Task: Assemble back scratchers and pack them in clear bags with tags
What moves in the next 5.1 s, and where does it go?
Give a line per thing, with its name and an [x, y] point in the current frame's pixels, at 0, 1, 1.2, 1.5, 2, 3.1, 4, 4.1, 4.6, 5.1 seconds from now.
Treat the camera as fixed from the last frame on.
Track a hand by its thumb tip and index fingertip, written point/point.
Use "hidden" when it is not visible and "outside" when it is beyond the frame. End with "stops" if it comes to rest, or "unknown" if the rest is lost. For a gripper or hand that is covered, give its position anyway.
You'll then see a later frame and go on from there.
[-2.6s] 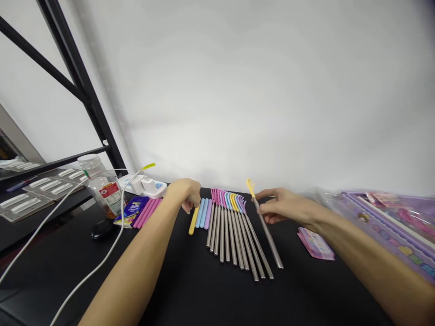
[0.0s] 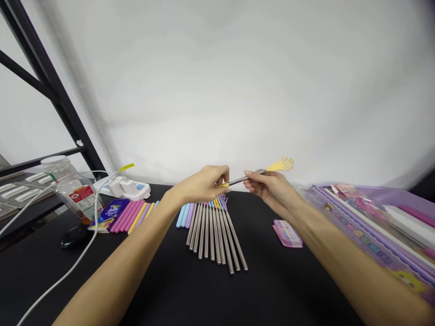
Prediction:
metal back scratcher rod with yellow claw: [255, 176] [253, 176] [252, 178] [253, 179] [267, 168] [253, 192] [246, 193] [244, 190] [252, 189] [239, 180]
yellow handle grip: [221, 186] [248, 208] [247, 208] [247, 208] [240, 199] hidden [169, 171] [161, 170] [156, 164] [124, 140]
left hand: [233, 191]/[228, 186] [232, 187]/[228, 190] [232, 188]/[229, 192] [233, 187]/[230, 193] [253, 194]/[248, 197] [221, 191]/[216, 193] [223, 189]/[218, 191] [214, 185]/[209, 185] [225, 183]/[225, 187] [217, 175]/[218, 176]
right hand: [245, 170]/[249, 175] [242, 182]/[245, 186] [242, 184]/[246, 188] [243, 186]/[247, 189] [252, 171]/[254, 180] [253, 198]/[262, 207] [244, 194]/[242, 201] [250, 193]/[249, 201] [255, 190]/[258, 200] [257, 188]/[261, 197]

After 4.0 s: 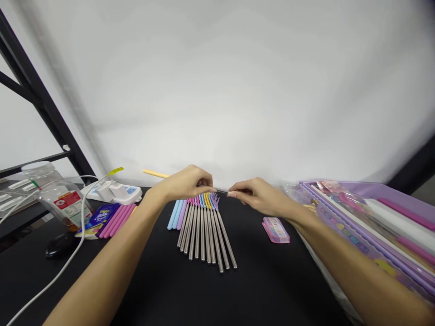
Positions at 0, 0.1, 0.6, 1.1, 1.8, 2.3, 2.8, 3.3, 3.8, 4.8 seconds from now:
metal back scratcher rod with yellow claw: [235, 193] [233, 190] [240, 189] [229, 180] [222, 180] [240, 176] [257, 180] [251, 184] [246, 185] [244, 176]
yellow handle grip: [157, 174] [149, 174] [143, 168] [108, 144] [58, 142] [117, 160] [171, 173] [212, 182] [208, 180] [130, 159]
left hand: [213, 190]/[208, 192] [203, 186]/[199, 187] [214, 184]/[215, 188] [206, 176]/[208, 177] [218, 180]/[218, 180] [209, 175]/[207, 173] [210, 182]/[202, 184] [217, 186]/[207, 192] [218, 184]/[213, 187] [202, 174]/[199, 172]
right hand: [233, 194]/[232, 201] [238, 192]/[238, 201] [243, 189]/[246, 199] [244, 188]/[250, 196] [241, 189]/[252, 189] [253, 183]/[267, 185] [261, 187]/[277, 189] [254, 190]/[266, 193] [237, 188]/[254, 197] [254, 183]/[281, 191]

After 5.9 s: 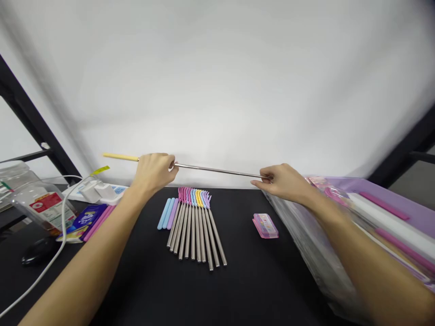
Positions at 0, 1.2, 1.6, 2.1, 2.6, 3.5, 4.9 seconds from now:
metal back scratcher rod with yellow claw: [238, 174] [238, 196] [257, 195] [259, 196] [259, 194] [230, 190] [225, 190]
yellow handle grip: [121, 157] [214, 191] [235, 198] [236, 200] [235, 198] [209, 192] hidden
clear plastic bag: hidden hidden hidden hidden [318, 246] [257, 171] [259, 160]
left hand: [182, 168]/[178, 169] [220, 194]/[217, 194] [238, 201]/[234, 199] [240, 202]/[235, 202] [240, 200]/[235, 201] [217, 194]/[217, 201] [215, 194]/[210, 203]
right hand: [251, 183]/[268, 185] [278, 224]/[265, 202] [302, 209]/[309, 206] [304, 209]/[313, 210] [308, 204]/[314, 206] [259, 178]/[260, 175] [251, 188]/[247, 181]

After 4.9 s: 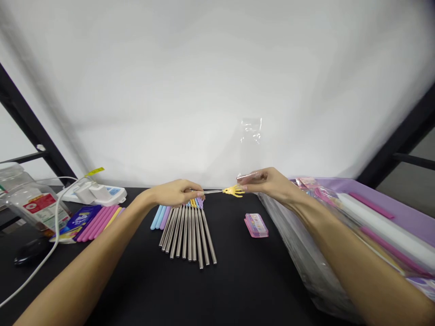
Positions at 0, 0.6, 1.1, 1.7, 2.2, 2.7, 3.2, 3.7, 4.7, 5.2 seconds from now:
metal back scratcher rod with yellow claw: [217, 191] [223, 195] [222, 192] [223, 187] [228, 183] [236, 179] [244, 170] [253, 169] [251, 167] [239, 188]
yellow handle grip: hidden hidden [204, 197] [209, 195] [213, 194] [215, 192] [222, 186] [229, 185] [235, 192] [239, 223]
clear plastic bag: [249, 161] [258, 156] [264, 150] [269, 158] [255, 166] [265, 162] [260, 165] [256, 173] [252, 172] [240, 197]
left hand: [206, 195]/[203, 204] [213, 199]/[206, 207] [213, 201]/[207, 204] [214, 196]/[208, 201] [221, 194]/[220, 196] [226, 199]/[226, 197] [224, 195]/[220, 198] [226, 201]/[216, 199] [232, 208]/[221, 201] [226, 186]/[223, 178]
right hand: [241, 189]/[239, 182] [245, 166]/[249, 175] [245, 164]/[248, 172] [248, 163]/[249, 174] [241, 167]/[239, 173] [235, 173]/[233, 177] [233, 176]/[230, 178] [240, 169]/[237, 171] [236, 174]/[235, 175] [228, 197]/[229, 200]

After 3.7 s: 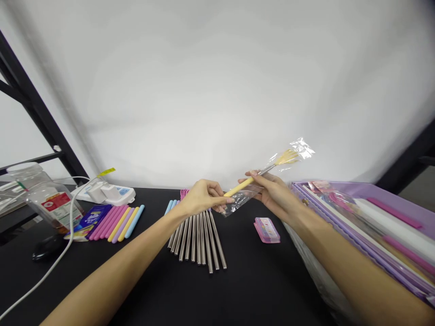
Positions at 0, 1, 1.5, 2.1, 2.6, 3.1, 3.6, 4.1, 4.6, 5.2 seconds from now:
metal back scratcher rod with yellow claw: [264, 171] [262, 169] [250, 191] [242, 235] [244, 250] [243, 251] [243, 260] [241, 261] [240, 257] [236, 257]
yellow handle grip: [239, 187] [245, 195] [250, 227] [261, 282] [257, 300] [257, 302] [251, 308] [245, 309] [245, 306] [234, 304]
clear plastic bag: [267, 176] [264, 175] [251, 200] [249, 252] [249, 265] [248, 265] [247, 268] [244, 267] [243, 265] [239, 264]
pink paper tag: [268, 229] [268, 229] [268, 229] [268, 229] [268, 229] [270, 227] [248, 195] [246, 188] [247, 190] [248, 192]
left hand: [236, 204]/[225, 201] [243, 211]/[230, 203] [237, 189]/[233, 180] [234, 192]/[227, 171] [242, 212]/[239, 184] [242, 215]/[239, 187] [247, 219]/[244, 188] [248, 221]/[245, 183] [247, 218]/[241, 181] [248, 219]/[243, 185]
right hand: [251, 171]/[247, 173] [247, 177]/[245, 177] [239, 200]/[239, 203] [252, 227]/[248, 212] [276, 243]/[264, 218] [277, 236]/[270, 215] [249, 194]/[242, 190] [248, 186]/[236, 184] [245, 188]/[239, 184] [243, 192]/[245, 192]

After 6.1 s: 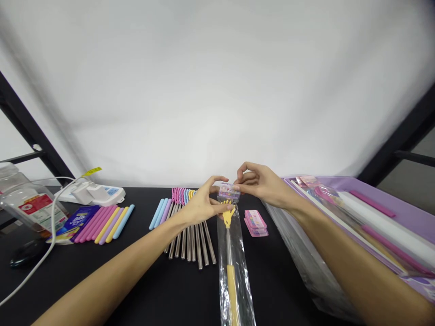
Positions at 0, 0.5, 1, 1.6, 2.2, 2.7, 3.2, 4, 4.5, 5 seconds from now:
metal back scratcher rod with yellow claw: [229, 246] [252, 202] [369, 208] [363, 217] [360, 216] [350, 211] [339, 206] stops
yellow handle grip: [232, 294] [293, 235] [412, 245] [410, 250] [397, 248] [402, 247] [409, 245] hidden hidden hidden
clear plastic bag: [232, 257] [261, 210] [376, 214] [374, 224] [370, 224] [362, 219] [352, 213] stops
pink paper tag: [229, 191] [215, 163] [332, 167] hidden hidden hidden hidden hidden hidden hidden
metal back scratcher rod with purple claw: [207, 232] [207, 232] [207, 232] [207, 232] [207, 232] [207, 232] [207, 232] [206, 230] [205, 218] [206, 217]
purple handle grip: [164, 214] [164, 214] [164, 214] [164, 214] [164, 214] [164, 214] [164, 214] [164, 214] [164, 214] [154, 221]
left hand: [234, 207]/[228, 182] [231, 171]/[216, 158] [328, 205]/[327, 198] [333, 212]/[337, 208] [328, 213]/[330, 209] [277, 209]/[270, 204] [267, 240]/[258, 214] [167, 200]/[174, 198] [167, 210]/[166, 209] [159, 214]/[166, 209]
right hand: [235, 188]/[239, 182] [247, 207]/[255, 199] [357, 205]/[359, 200] [363, 224]/[351, 208] [358, 220]/[344, 205] [299, 203]/[293, 200] [274, 210]/[268, 205] [206, 224]/[206, 210] [206, 209]/[204, 206] [207, 210]/[205, 205]

